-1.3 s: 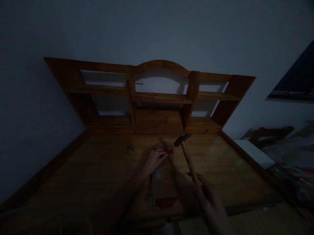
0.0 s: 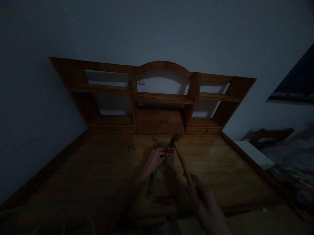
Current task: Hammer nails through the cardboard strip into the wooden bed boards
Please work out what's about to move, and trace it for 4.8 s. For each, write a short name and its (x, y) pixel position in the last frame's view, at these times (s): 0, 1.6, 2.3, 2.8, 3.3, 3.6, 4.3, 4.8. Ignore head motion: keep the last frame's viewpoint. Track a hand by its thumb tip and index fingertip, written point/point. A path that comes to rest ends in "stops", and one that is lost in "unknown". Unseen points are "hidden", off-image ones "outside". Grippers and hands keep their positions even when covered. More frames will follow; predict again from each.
wooden-handled hammer: (183, 164) (197, 160) (198, 165) (197, 163) (196, 164) (197, 164) (188, 166) (182, 171)
small metal nail: (129, 148) (129, 148) (146, 146) (160, 145) (166, 155) stops
left hand: (167, 155)/(169, 157) (167, 152)/(169, 148) unknown
right hand: (186, 185)/(185, 175) (197, 171)/(195, 172) (197, 172)/(193, 170) (197, 171)/(193, 169) (196, 171)/(192, 168) (196, 171)/(192, 168) (193, 189)/(189, 176) (186, 193)/(184, 181)

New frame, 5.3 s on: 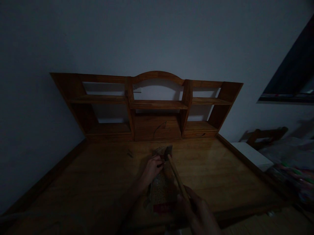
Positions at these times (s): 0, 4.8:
wooden-handled hammer: (177, 177) (198, 169)
left hand: (164, 164)/(166, 167) outside/(208, 231)
right hand: (181, 196)/(179, 185) (201, 184)/(197, 175)

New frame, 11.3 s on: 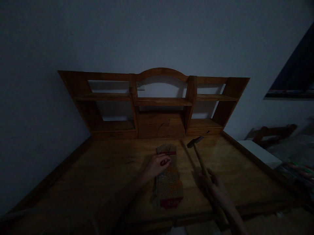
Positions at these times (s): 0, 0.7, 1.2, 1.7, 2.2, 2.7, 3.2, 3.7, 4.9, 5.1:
wooden-handled hammer: (202, 165) (202, 165) (202, 165) (202, 165) (201, 165) (201, 165) (203, 165) (189, 169) (184, 175) (184, 177)
left hand: (169, 162)/(171, 161) (169, 162)/(171, 162) (169, 161)/(171, 162) (169, 160)/(170, 160) (170, 161)/(171, 161) (170, 161)/(171, 162) (170, 161)/(170, 163) (170, 162)/(170, 164) (170, 163)/(168, 168) (170, 163)/(166, 169)
right hand: (201, 173)/(201, 171) (201, 173)/(201, 171) (202, 173)/(201, 171) (202, 173)/(202, 170) (201, 173)/(201, 171) (201, 173)/(200, 171) (204, 174)/(201, 173) (195, 192)/(192, 182) (188, 197)/(184, 188) (188, 197)/(185, 189)

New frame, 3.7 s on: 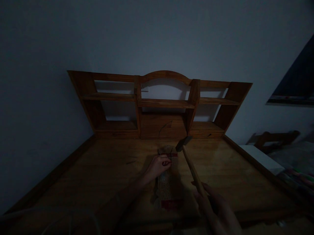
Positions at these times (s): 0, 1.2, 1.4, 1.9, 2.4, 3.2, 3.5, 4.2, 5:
wooden-handled hammer: (192, 170) (186, 176) (186, 178) (182, 182) (188, 177) (187, 172) (181, 177) (191, 176) (198, 172)
right hand: (197, 194)/(194, 184) (190, 198)/(186, 190) (191, 198)/(187, 190) (186, 203)/(187, 193) (191, 199)/(190, 189) (190, 189)/(185, 183) (184, 192)/(181, 185) (194, 197)/(190, 187) (203, 188)/(198, 182)

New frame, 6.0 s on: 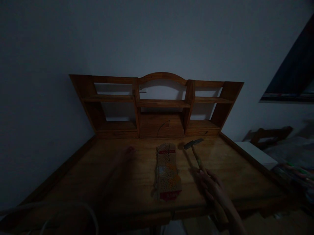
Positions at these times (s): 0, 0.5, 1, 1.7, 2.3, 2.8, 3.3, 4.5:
wooden-handled hammer: (200, 164) (198, 164) (197, 164) (196, 162) (197, 163) (195, 164) (182, 176) (184, 172)
small metal nail: (135, 150) (160, 160) (166, 157) (170, 158) (171, 160) (170, 161) stops
left hand: (136, 150)/(135, 151) (160, 163)/(161, 162) (165, 157)/(165, 159) (170, 159)/(170, 159) (171, 161)/(172, 162) (170, 161)/(172, 163) (171, 162)/(171, 165) (170, 162)/(170, 166)
right hand: (202, 172)/(200, 173) (200, 172)/(198, 172) (200, 172)/(197, 171) (199, 171)/(196, 171) (199, 171)/(195, 172) (199, 184)/(199, 176) (186, 192)/(184, 186) (188, 191)/(187, 183)

